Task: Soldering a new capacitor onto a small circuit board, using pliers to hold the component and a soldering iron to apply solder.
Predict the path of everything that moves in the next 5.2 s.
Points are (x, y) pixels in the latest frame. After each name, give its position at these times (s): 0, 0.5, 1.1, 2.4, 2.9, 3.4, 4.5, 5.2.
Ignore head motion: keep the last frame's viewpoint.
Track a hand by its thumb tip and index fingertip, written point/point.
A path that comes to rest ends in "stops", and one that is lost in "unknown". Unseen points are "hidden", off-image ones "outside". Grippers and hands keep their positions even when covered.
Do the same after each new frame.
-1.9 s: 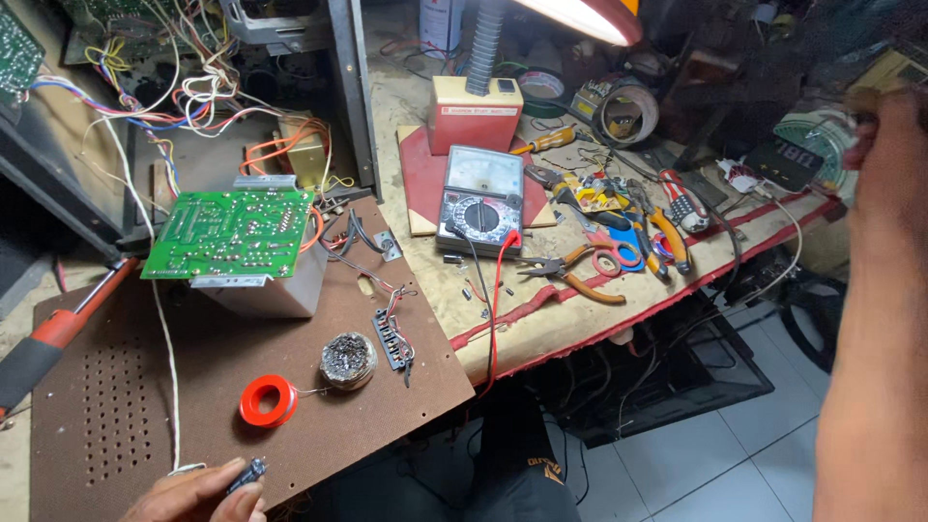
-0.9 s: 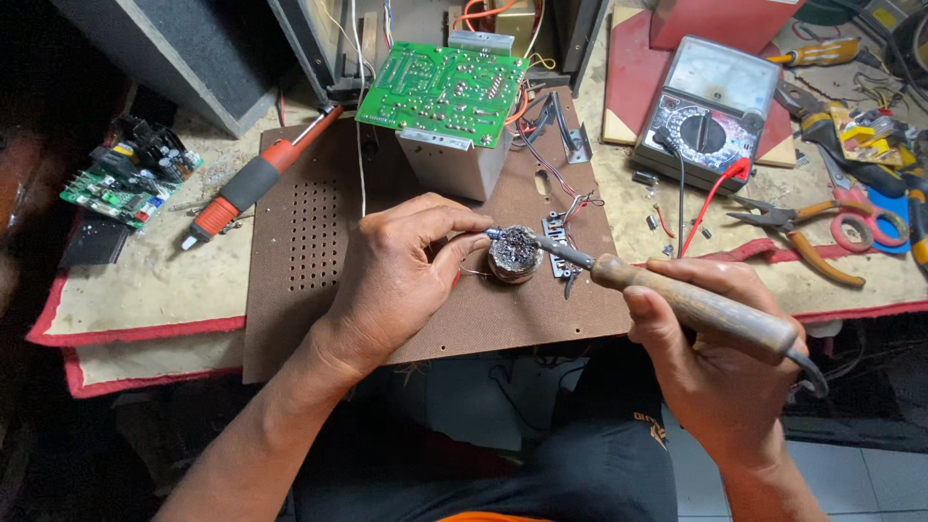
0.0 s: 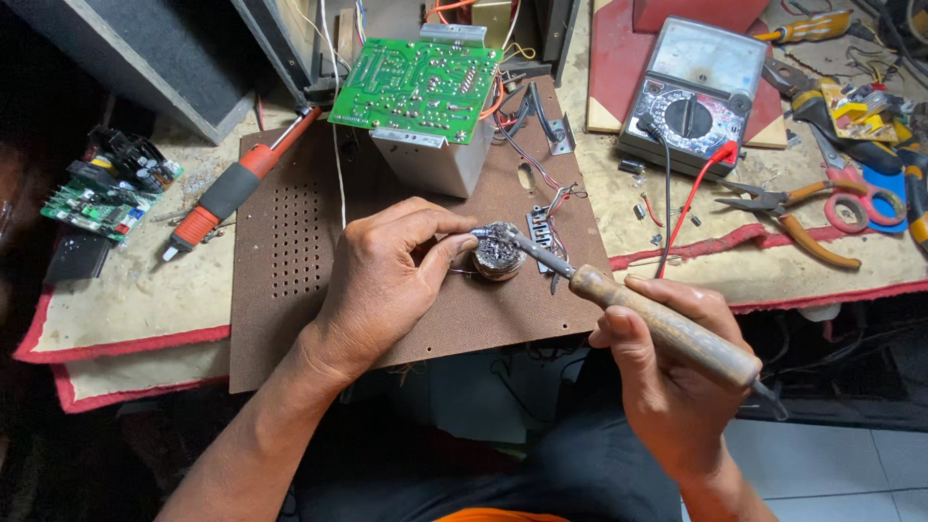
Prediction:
wooden-handled soldering iron: (626, 306) (608, 311) (607, 311) (613, 328) (607, 335) (647, 338) (605, 338) (607, 316)
right hand: (618, 316)/(640, 290) (601, 323)/(618, 296) (598, 324)/(617, 295) (604, 350)/(630, 318) (593, 355)/(619, 324) (637, 361)/(673, 334) (593, 360)/(621, 331) (584, 323)/(609, 297)

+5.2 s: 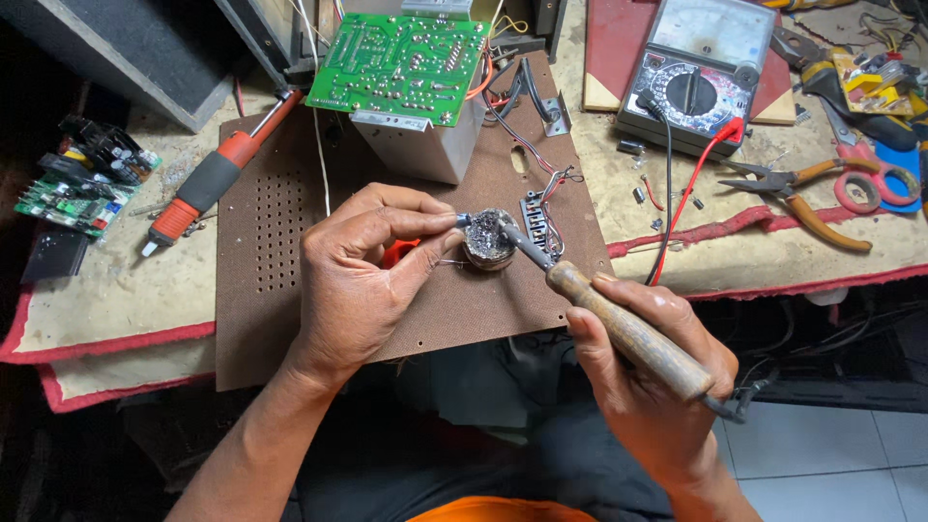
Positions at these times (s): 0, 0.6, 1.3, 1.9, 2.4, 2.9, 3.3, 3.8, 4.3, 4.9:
small dark capacitor: (463, 220) (465, 234) (464, 233) (458, 232) (448, 235) (470, 243) (403, 275) (334, 300) (333, 307) (364, 307)
wooden-handled soldering iron: (602, 309) (623, 333) (622, 322) (646, 317) (720, 339) (639, 351) outside outside outside hidden
left hand: (460, 235)/(452, 223) (454, 243)/(463, 253) (454, 243)/(462, 252) (453, 245)/(449, 236) (441, 248)/(440, 228) (462, 259)/(458, 238) (406, 281)/(398, 254) (325, 305)/(342, 279) (327, 315)/(342, 289) (376, 310)/(364, 292)
right hand: (578, 317)/(604, 289) (610, 352)/(636, 315) (602, 334)/(627, 305) (636, 332)/(665, 298) (730, 357)/(753, 320) (636, 373)/(662, 332) outside outside outside outside

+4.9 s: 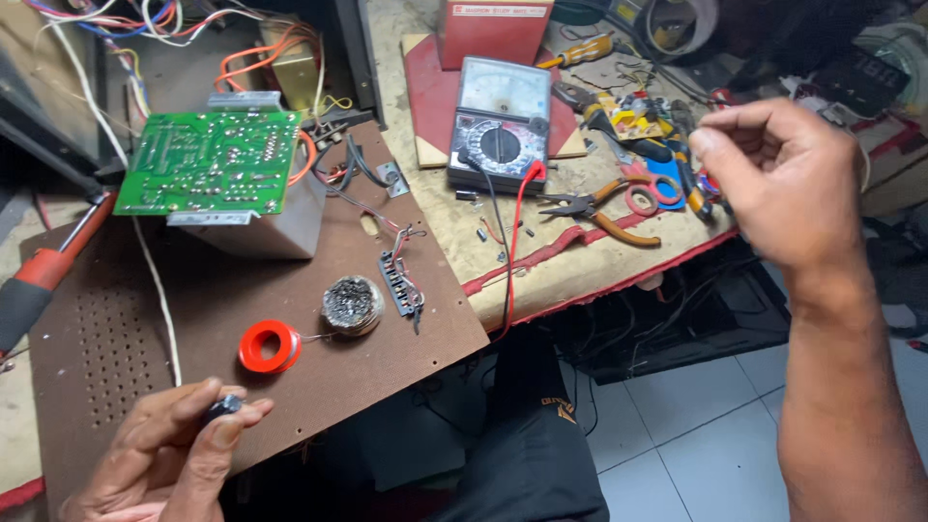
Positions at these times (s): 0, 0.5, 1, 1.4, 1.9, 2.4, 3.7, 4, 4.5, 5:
small dark capacitor: (223, 407) (249, 426) (295, 428) (335, 456) (334, 470) (343, 469) (364, 476) (365, 492) (361, 494) (342, 489)
orange-handled pliers: (596, 210) (598, 212) (526, 333) (449, 462) (417, 466) (429, 468) (429, 460) (435, 470) (431, 472) (470, 464)
left hand: (240, 406)/(221, 391) (244, 443)/(242, 418) (313, 448)/(286, 441) (345, 481)/(321, 469) (341, 482)/(326, 478) (350, 480)/(334, 476) (366, 496)/(360, 480) (370, 510)/(364, 494) (364, 513)/(358, 497) (355, 506)/(333, 499)
right hand: (697, 134)/(706, 120) (595, 228)/(584, 191) (657, 249)/(618, 239) (418, 474)/(406, 436) (406, 463)/(391, 434) (397, 464)/(395, 464) (427, 447)/(405, 428) (418, 466)/(411, 442) (413, 468)/(404, 445) (445, 449)/(427, 426)

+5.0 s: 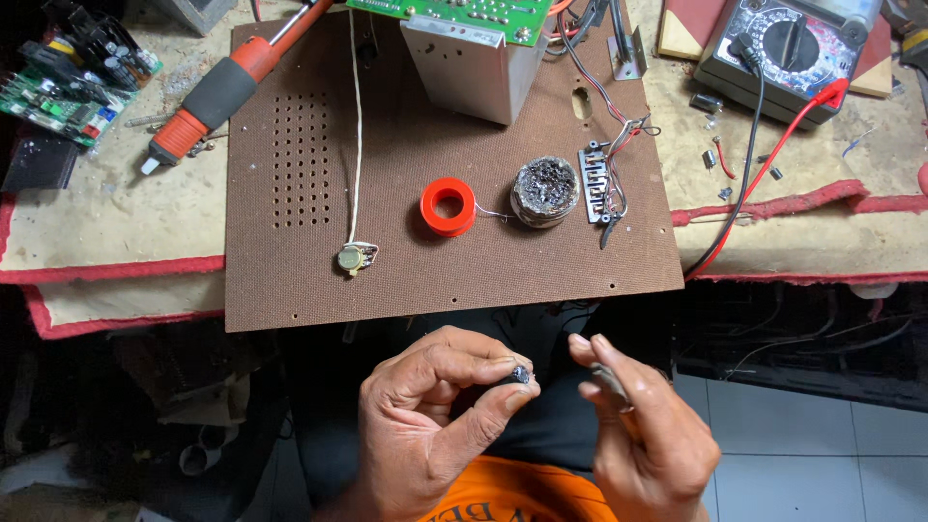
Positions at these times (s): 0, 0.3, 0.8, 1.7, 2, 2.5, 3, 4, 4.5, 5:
small dark capacitor: (519, 374) (524, 379) (530, 379) (523, 357) (522, 359) (520, 360) (529, 365) (540, 380) (533, 393) (503, 363)
orange-handled pliers: (622, 402) (574, 396) (571, 396) (564, 417) (563, 416) (563, 418) (572, 421) (582, 417) (580, 425) (599, 416)
left hand: (525, 395)/(512, 380) (530, 396)/(519, 380) (536, 396)/(525, 383) (513, 376)/(513, 360) (506, 372)/(510, 363) (509, 381)/(510, 372) (520, 383)/(515, 382) (529, 386)/(546, 364) (516, 404)/(531, 397) (478, 356)/(495, 406)
right hand: (602, 377)/(597, 347) (572, 387)/(561, 349) (565, 390)/(557, 360) (533, 441)/(518, 394) (533, 440)/(513, 395) (537, 445)/(511, 398) (548, 441)/(521, 420) (550, 417)/(542, 412) (553, 431)/(541, 412) (576, 409)/(565, 387)

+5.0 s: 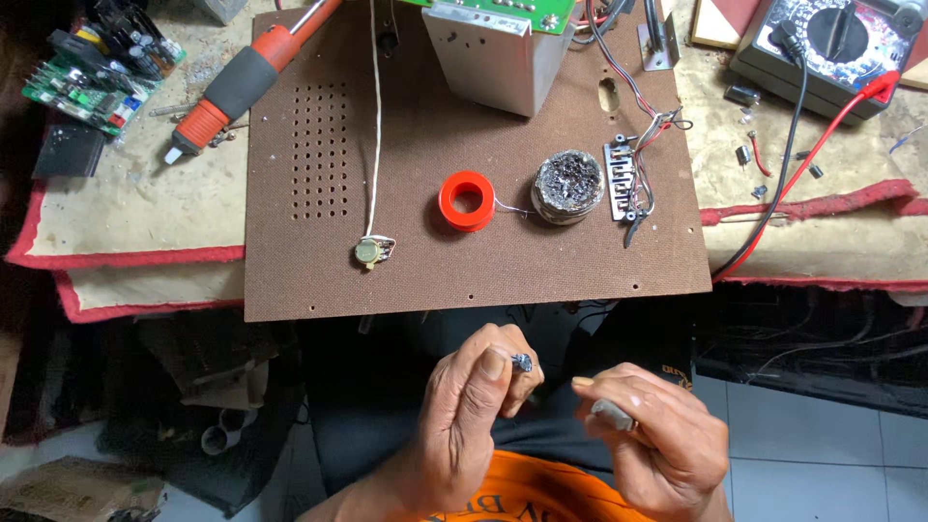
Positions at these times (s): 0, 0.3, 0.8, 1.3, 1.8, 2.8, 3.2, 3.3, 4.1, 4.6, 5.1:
small dark capacitor: (521, 362) (521, 362) (527, 364) (524, 372) (513, 403) (428, 342) (533, 438) (535, 433) (437, 143) (411, 69) outside
orange-handled pliers: (618, 419) (593, 416) (584, 417) (586, 413) (584, 438) (657, 397) (575, 432) (567, 446) outside outside outside
left hand: (495, 355)/(510, 406) (499, 363)/(534, 388) (518, 377)/(535, 369) (521, 391)/(525, 369) (506, 425)/(503, 393) (390, 341)/(443, 374) (506, 440)/(549, 448) (514, 450)/(550, 440) (427, 147)/(433, 143) (404, 81)/(418, 53) outside
right hand: (593, 411)/(582, 388) (563, 418)/(563, 374) (546, 428)/(544, 387) (557, 425)/(551, 390) (562, 423)/(551, 409) (624, 415)/(611, 364) (554, 460)/(528, 415) (557, 472)/(535, 430) outside outside outside

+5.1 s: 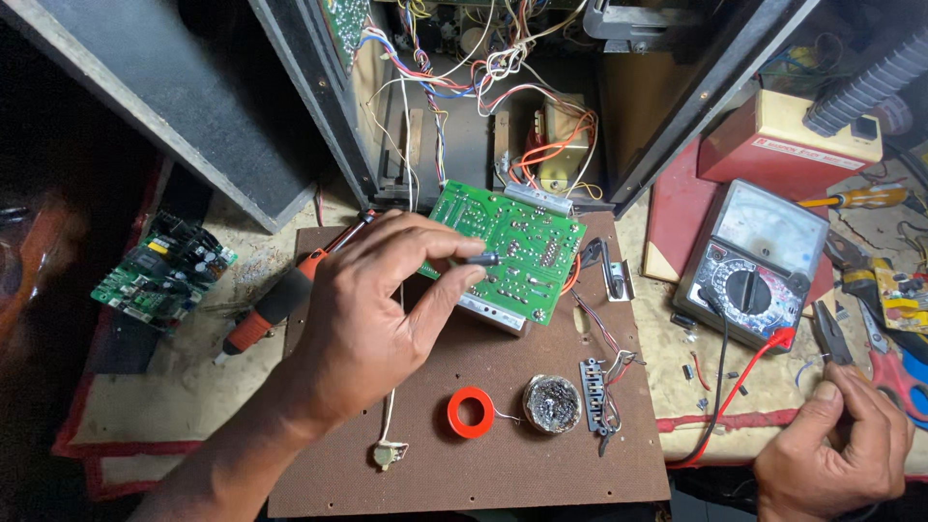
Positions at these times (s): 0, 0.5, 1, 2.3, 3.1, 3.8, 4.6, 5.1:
small dark capacitor: (483, 260) (531, 222) (534, 228) hidden hidden (543, 233) stops
left hand: (484, 269)/(477, 252) (523, 218)/(530, 213) (524, 225)/(538, 222) (496, 219)/(544, 231) (534, 232)/(547, 235) (543, 235)/(550, 225) (540, 222)/(543, 217) (545, 220)/(551, 215)

